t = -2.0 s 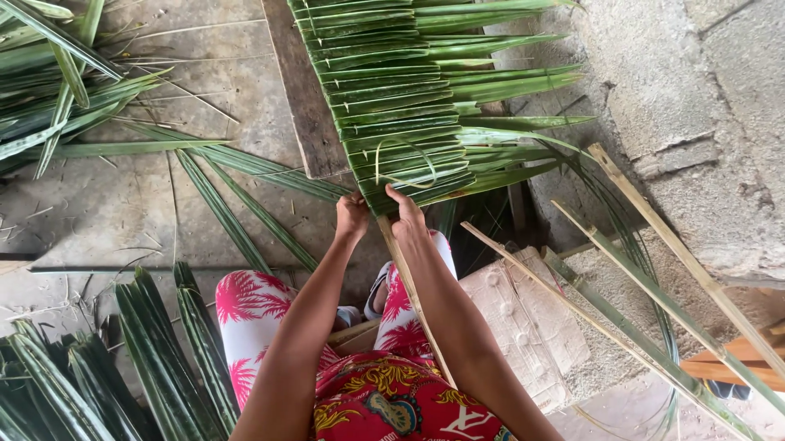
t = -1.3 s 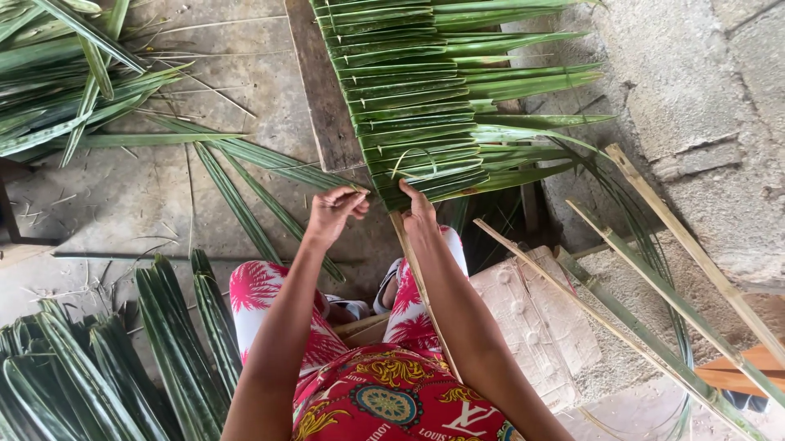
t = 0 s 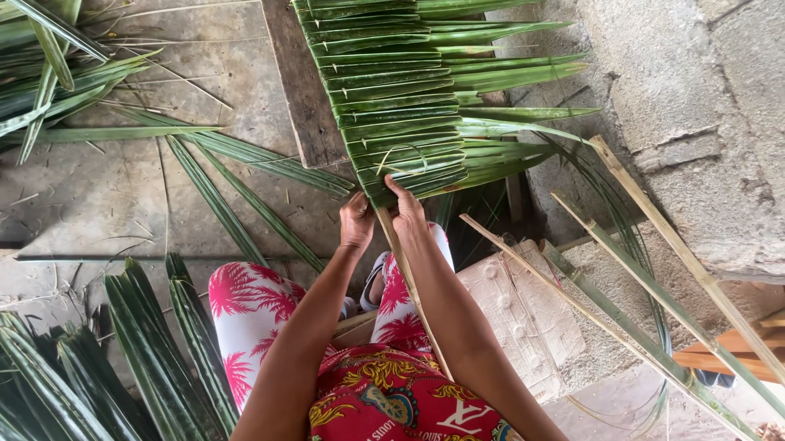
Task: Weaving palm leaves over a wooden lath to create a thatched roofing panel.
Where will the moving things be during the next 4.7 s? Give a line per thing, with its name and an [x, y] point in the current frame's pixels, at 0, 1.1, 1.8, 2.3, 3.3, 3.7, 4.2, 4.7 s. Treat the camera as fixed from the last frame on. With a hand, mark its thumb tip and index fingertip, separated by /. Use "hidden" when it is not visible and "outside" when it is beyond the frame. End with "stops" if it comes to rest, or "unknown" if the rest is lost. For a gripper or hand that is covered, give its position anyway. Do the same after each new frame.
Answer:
thin stitching strip: [402, 148] [385, 155] [437, 342] [454, 382] [487, 227] [428, 133] [424, 146] [393, 134]
palm thatch panel on a wooden lath: [402, 96] [394, 87] [403, 90] [411, 105] [406, 78] [405, 86] [403, 96] [392, 92]
left hand: [373, 198]/[375, 208] [418, 221]/[421, 221] [541, 438]/[529, 434] outside [462, 180]/[482, 162] [402, 147]/[404, 148] [395, 163]/[394, 158] [371, 183]/[369, 165]
right hand: [380, 171]/[387, 182] [387, 169]/[393, 179] [396, 178]/[396, 180] [396, 185]/[401, 189] [413, 175]/[412, 187] [415, 176]/[416, 182] [403, 177]/[409, 185] [414, 196]/[405, 210]

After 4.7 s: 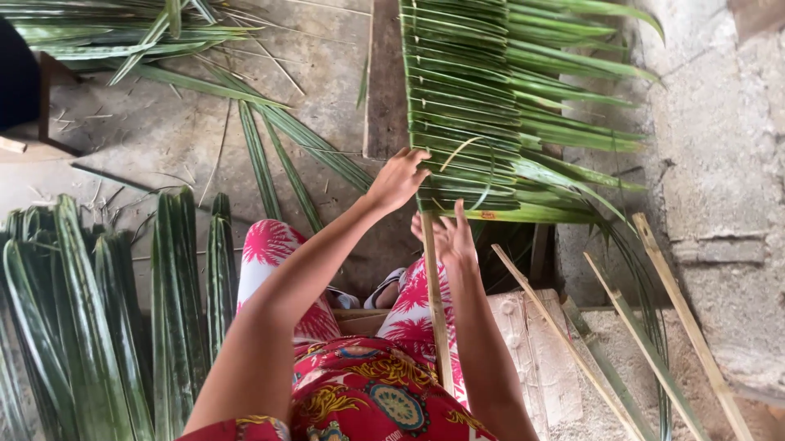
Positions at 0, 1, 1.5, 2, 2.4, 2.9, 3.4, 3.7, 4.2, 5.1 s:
palm thatch panel on a wooden lath: [469, 100] [438, 78] [442, 81] [438, 79] [432, 80] [428, 76] [425, 80] [425, 81] [426, 83] [396, 103]
pair of long green palm leaves: hidden hidden hidden hidden [61, 347] [121, 361] [119, 360] [130, 343] [127, 344] [166, 333]
left hand: [426, 173]/[428, 157] [208, 269]/[209, 261] [115, 334]/[93, 343] [126, 335]/[105, 343] [44, 352]/[51, 353] [146, 348]/[104, 362] [142, 352]/[108, 362] [158, 345]/[144, 355] [135, 341]/[130, 343] [178, 317]/[171, 322]
right hand: [458, 199]/[441, 215] [447, 211]/[418, 216] [457, 218]/[440, 212] [457, 219]/[442, 213] [455, 219]/[441, 213] [453, 217]/[439, 211] [454, 219]/[439, 211] [455, 218]/[439, 211] [453, 220]/[442, 212] [288, 299]/[286, 294]

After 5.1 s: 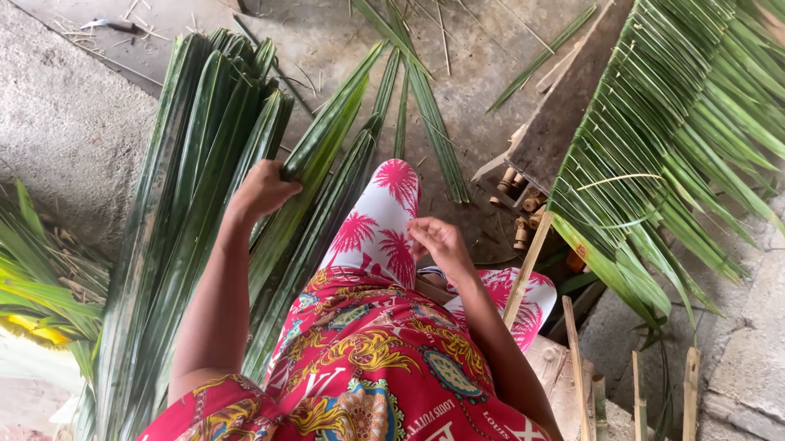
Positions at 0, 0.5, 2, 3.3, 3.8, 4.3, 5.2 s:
pair of long green palm leaves: [285, 196] [253, 185] [261, 186] [374, 233] [375, 232] [375, 235] [379, 238]
left hand: [303, 189]/[291, 190] [273, 184]/[248, 167] [276, 155]/[273, 153] [387, 206]/[391, 198] [373, 209]/[378, 201] [376, 214]/[381, 207] [375, 221]/[380, 214]
right hand: [412, 229]/[408, 225] [435, 235]/[431, 231] [428, 231]/[422, 226] [420, 200]/[424, 203] [427, 203]/[424, 200] [428, 204]/[426, 202] [435, 196]/[429, 200]

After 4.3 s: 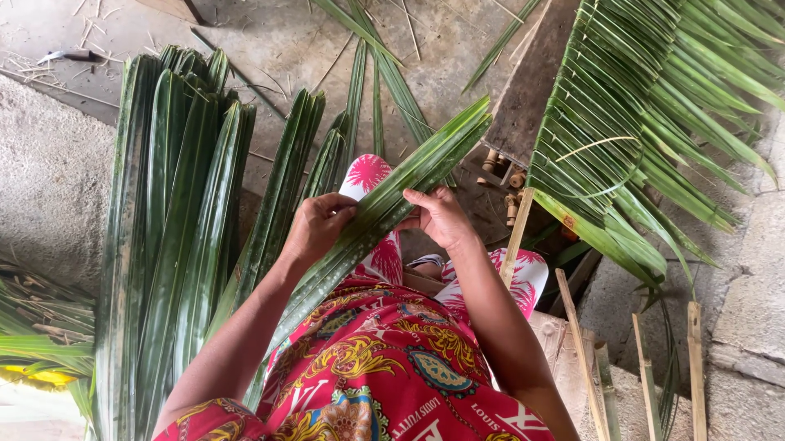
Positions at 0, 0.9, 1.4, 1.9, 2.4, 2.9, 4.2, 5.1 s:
pair of long green palm leaves: [356, 233] [360, 235] [412, 203] [423, 183] [428, 175] [452, 175] [441, 186] [560, 235]
left hand: [353, 211]/[358, 204] [354, 218]/[358, 210] [408, 208]/[404, 173] [506, 231]/[524, 207] [487, 213]/[504, 195] [524, 223]/[542, 204] [497, 203]/[485, 204] [527, 200]/[509, 208]
right hand: [405, 194]/[403, 192] [410, 185]/[405, 190] [514, 162]/[526, 154] [585, 232]/[579, 232] [559, 220]/[552, 226] [560, 216]/[552, 222] [524, 203]/[522, 214] [523, 199]/[518, 216]

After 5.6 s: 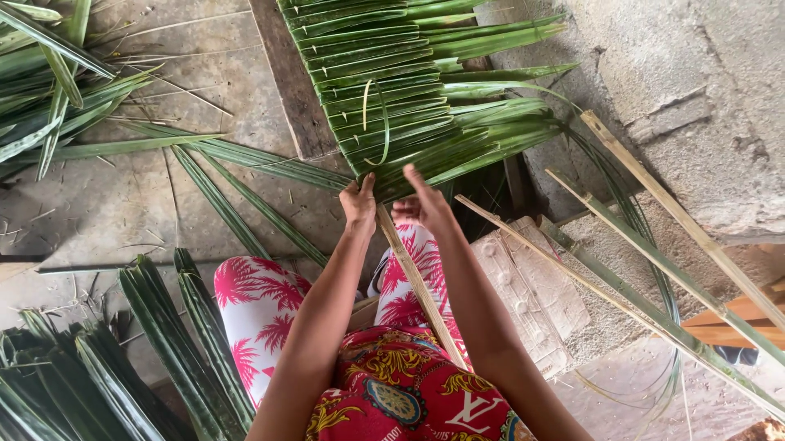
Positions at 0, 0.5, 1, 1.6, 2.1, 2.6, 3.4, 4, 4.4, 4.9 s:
palm thatch panel on a wooden lath: [380, 83] [375, 87] [377, 84] [370, 81] stops
pair of long green palm leaves: [439, 165] [437, 164] [430, 164] [430, 169] [431, 177] [429, 179] [427, 176] [423, 172] stops
left hand: [370, 175]/[372, 184] [369, 175]/[371, 188] [370, 171]/[371, 186] [361, 170]/[367, 181] [334, 181]/[353, 183] [355, 199]/[372, 200] [353, 201]/[380, 201] [351, 199]/[383, 201] [350, 198]/[383, 201] [355, 164]/[348, 181]
right hand: [408, 164]/[401, 197] [426, 151]/[429, 174] [427, 152]/[435, 164] [425, 159]/[429, 168] [429, 169]/[439, 182] [427, 168]/[436, 184] [425, 165]/[431, 182] [423, 159]/[432, 175] [420, 158]/[428, 174] [421, 158]/[426, 172]

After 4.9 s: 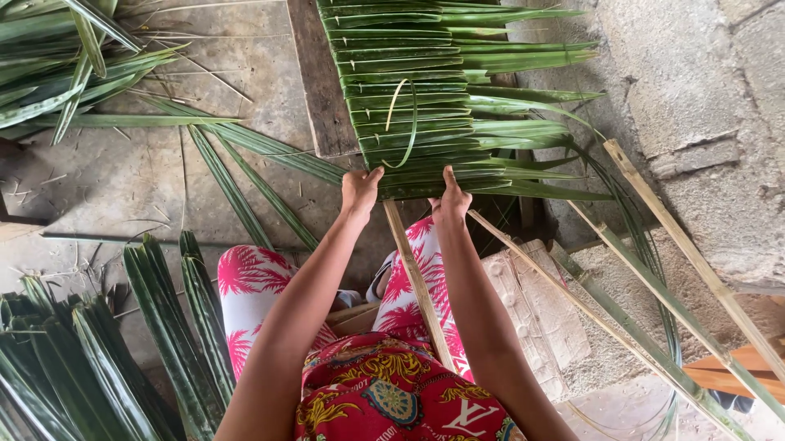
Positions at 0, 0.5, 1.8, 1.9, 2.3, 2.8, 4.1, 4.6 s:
thin stitching strip: [412, 88] [412, 88] [412, 88] [412, 88] [412, 88] [404, 100] [398, 137] [416, 188]
left hand: [381, 169]/[372, 185] [383, 170]/[372, 173] [390, 169]/[381, 168] [391, 168]/[382, 167] [370, 157]/[368, 155] [388, 130]/[384, 126] [390, 158]/[388, 161] [394, 170]/[389, 170]
right hand: [449, 171]/[451, 184] [443, 164]/[447, 175] [411, 166]/[412, 182] [398, 161]/[404, 177] [396, 162]/[411, 180] [394, 166]/[410, 185] stops

